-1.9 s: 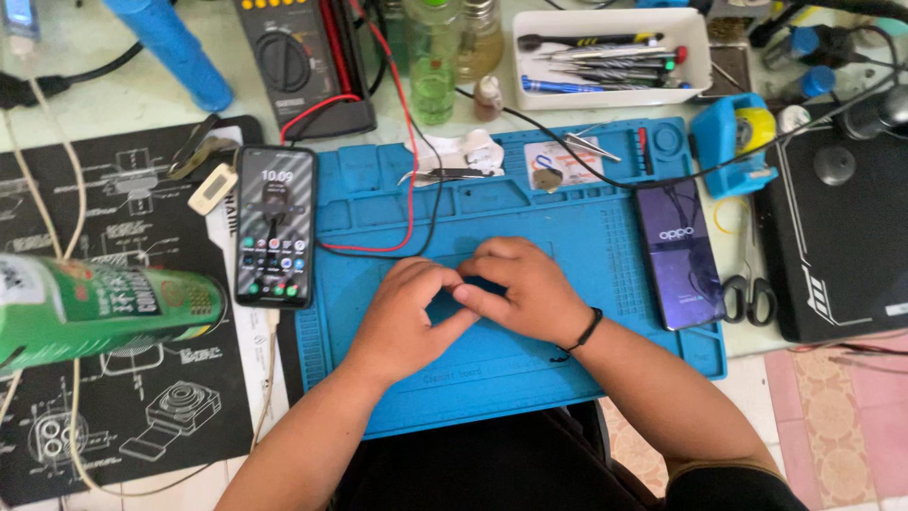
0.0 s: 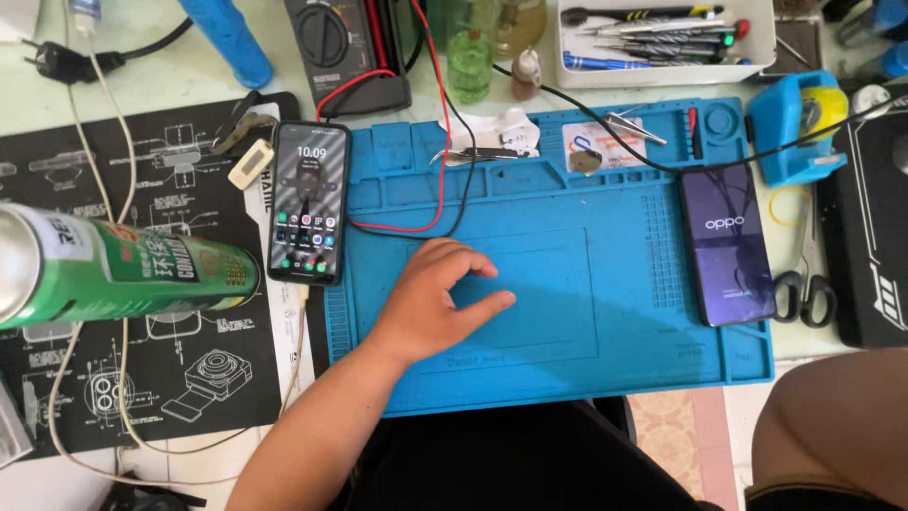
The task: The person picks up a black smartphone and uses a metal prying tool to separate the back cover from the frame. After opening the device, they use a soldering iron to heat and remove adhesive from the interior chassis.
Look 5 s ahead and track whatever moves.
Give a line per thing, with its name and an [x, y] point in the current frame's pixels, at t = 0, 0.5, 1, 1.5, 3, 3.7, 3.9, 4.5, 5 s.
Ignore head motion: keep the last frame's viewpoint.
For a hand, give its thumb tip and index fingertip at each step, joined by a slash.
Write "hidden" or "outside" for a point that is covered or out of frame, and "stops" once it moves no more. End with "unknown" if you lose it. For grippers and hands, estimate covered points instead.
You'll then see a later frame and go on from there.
black OPPO smartphone: [726, 244] [729, 242] [682, 269] [539, 232] [467, 246] [433, 239] [446, 246] [450, 290] [456, 269]
left hand: [504, 300]/[487, 278] [509, 305]/[492, 280] [523, 304]/[504, 275] [517, 266]/[536, 247] [448, 266]/[463, 234] [406, 263]/[419, 220] [430, 272]/[432, 231] [457, 326]/[460, 324] [468, 297]/[476, 263]

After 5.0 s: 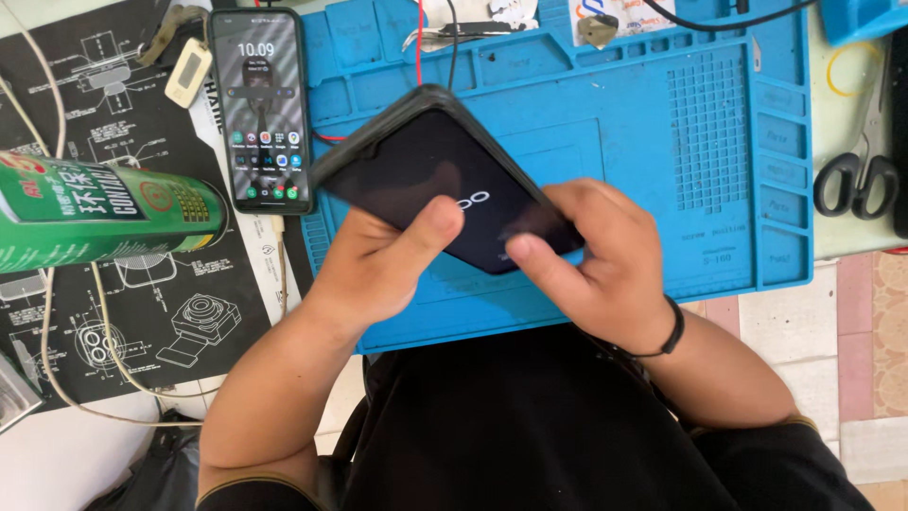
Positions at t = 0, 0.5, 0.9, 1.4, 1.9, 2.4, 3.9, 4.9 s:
black OPPO smartphone: [447, 182] [412, 193] [526, 197] [482, 218] [473, 214] [482, 209] [476, 231] [492, 256]
flat metal prying tool: [480, 16] [480, 16] [480, 16] [480, 16] [480, 16] [479, 5] [640, 203] [663, 169]
left hand: [463, 213]/[470, 174] [475, 236]/[413, 108] [444, 282]/[463, 179] [497, 218]/[498, 173] [486, 212]/[488, 176] [497, 208]/[506, 178] [504, 231]/[499, 170] [511, 261]/[515, 213]
right hand: [514, 244]/[535, 211] [520, 265]/[580, 160] [616, 181]/[649, 140] [594, 176]/[593, 127] [556, 34]/[552, 20] outside [544, 209]/[579, 186] [563, 245]/[566, 233]

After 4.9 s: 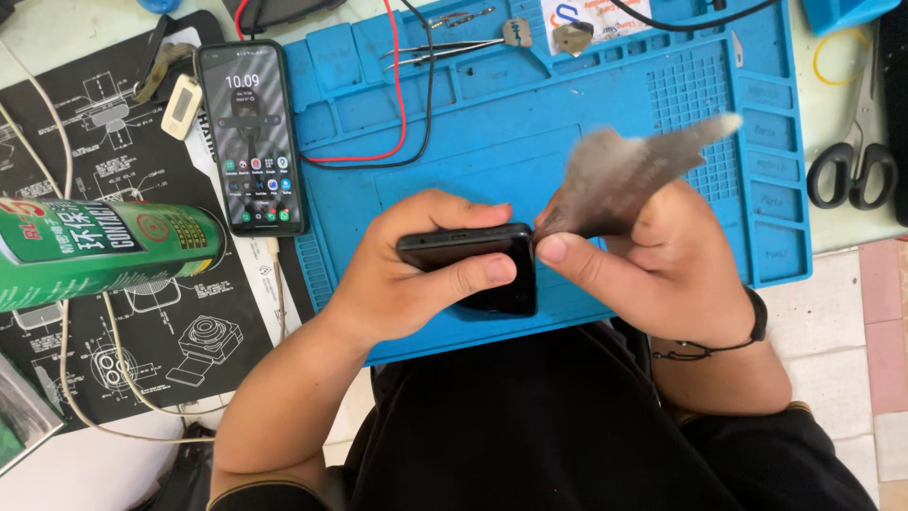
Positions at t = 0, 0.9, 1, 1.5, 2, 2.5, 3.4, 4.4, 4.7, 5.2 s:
black OPPO smartphone: [480, 267] [486, 280] [483, 280] [488, 284] [493, 256] [504, 231] [526, 237] [428, 230] [435, 229] [433, 242]
flat metal prying tool: [631, 177] [651, 149] [650, 150] [611, 199] [641, 229] [654, 190] [678, 178] [571, 155] [549, 138] [549, 138]
left hand: [499, 271]/[500, 224] [507, 258]/[509, 209] [503, 257]/[509, 211] [519, 283]/[520, 236] [535, 283]/[520, 236] [533, 250]/[484, 198] [518, 249]/[506, 223] [439, 253]/[372, 215] [431, 254]/[357, 230] [439, 271]/[373, 241]
right hand: [546, 253]/[549, 241] [572, 229]/[586, 206] [569, 232]/[581, 216] [570, 268]/[588, 253] [583, 237]/[609, 223] [587, 221]/[604, 201] [606, 214]/[608, 202] [575, 191]/[596, 139] [492, 245]/[496, 223] [477, 256]/[485, 240]

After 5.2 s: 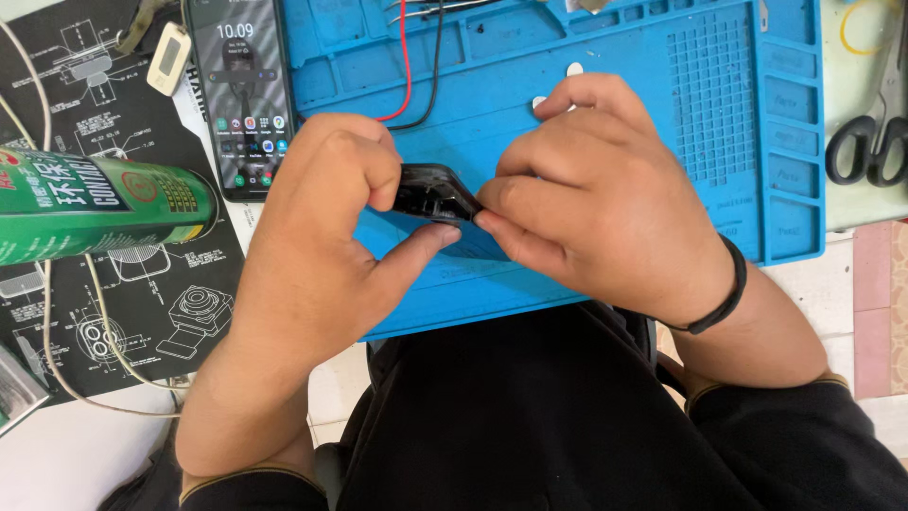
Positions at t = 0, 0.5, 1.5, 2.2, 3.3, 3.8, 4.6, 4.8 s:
black OPPO smartphone: [440, 207] [420, 198] [427, 216] [551, 251] [545, 223] [446, 177] [495, 194] [506, 191]
left hand: [445, 239]/[379, 202] [461, 186]/[355, 178] [465, 214]/[361, 163] [576, 298]/[545, 255] [525, 244]/[507, 164] [493, 181]/[420, 106] [550, 259]/[489, 109] [547, 290]/[467, 110]
right hand: [485, 224]/[496, 206] [493, 232]/[496, 219] [510, 294]/[493, 256] [585, 277]/[513, 181] [647, 241]/[653, 211] [536, 290]/[528, 236] [522, 269]/[525, 72] [534, 249]/[546, 71]

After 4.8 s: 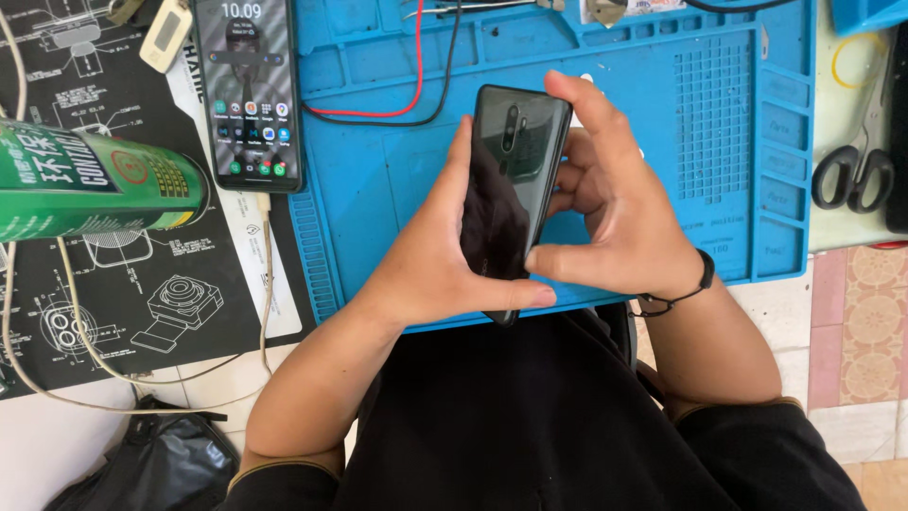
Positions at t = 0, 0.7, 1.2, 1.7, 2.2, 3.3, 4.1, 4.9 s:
black OPPO smartphone: [511, 196] [516, 206] [502, 181] [518, 218] [515, 233] [502, 192] [499, 194] [488, 208]
left hand: [547, 296]/[475, 112] [542, 275]/[487, 120] [518, 262]/[486, 100] [523, 278]/[527, 159] [522, 284]/[515, 182] [538, 236]/[512, 112] [519, 211]/[484, 117] [501, 251]/[503, 177]
right hand: [534, 255]/[559, 79] [564, 173]/[578, 133] [564, 193]/[572, 148] [568, 209]/[553, 154] [559, 181]/[561, 167] [543, 222]/[566, 115] [519, 211]/[579, 90] [506, 215]/[545, 112]

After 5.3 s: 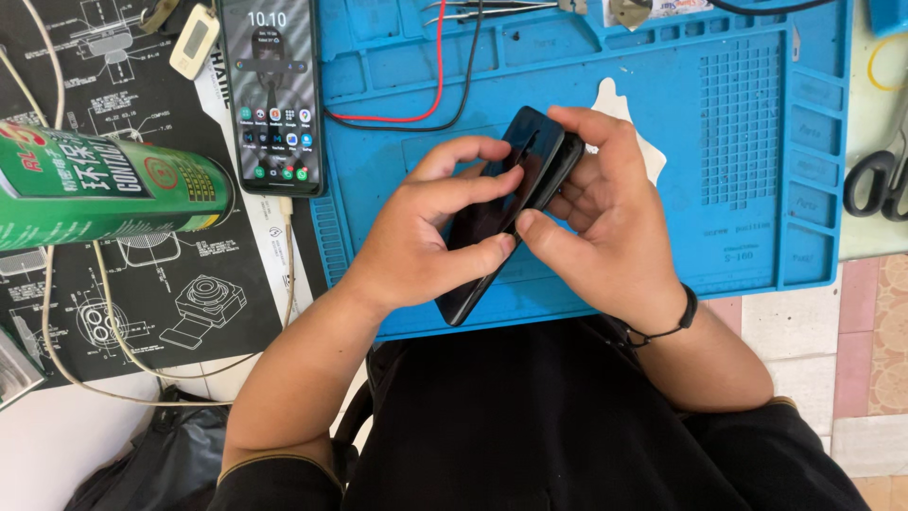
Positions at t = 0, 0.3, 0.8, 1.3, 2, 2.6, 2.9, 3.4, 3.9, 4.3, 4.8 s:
black OPPO smartphone: [506, 210] [506, 205] [478, 170] [449, 158] [451, 159] [451, 162] [446, 164] stops
left hand: [505, 247]/[522, 178] [511, 230]/[523, 149] [489, 192]/[408, 75] [471, 186]/[372, 82] [464, 184]/[378, 64] [451, 195]/[379, 68] [450, 194]/[361, 67] [447, 195]/[359, 50] [443, 198]/[368, 55] [438, 203]/[367, 64] [439, 201]/[361, 62]
right hand: [524, 219]/[555, 113] [521, 207]/[553, 94] [504, 247]/[509, 157] [521, 256]/[490, 233] [510, 260]/[482, 232] [509, 255]/[474, 225] [510, 242]/[484, 213] [501, 242]/[475, 214] [504, 243]/[478, 215] [507, 241]/[481, 213] [511, 241]/[485, 213]

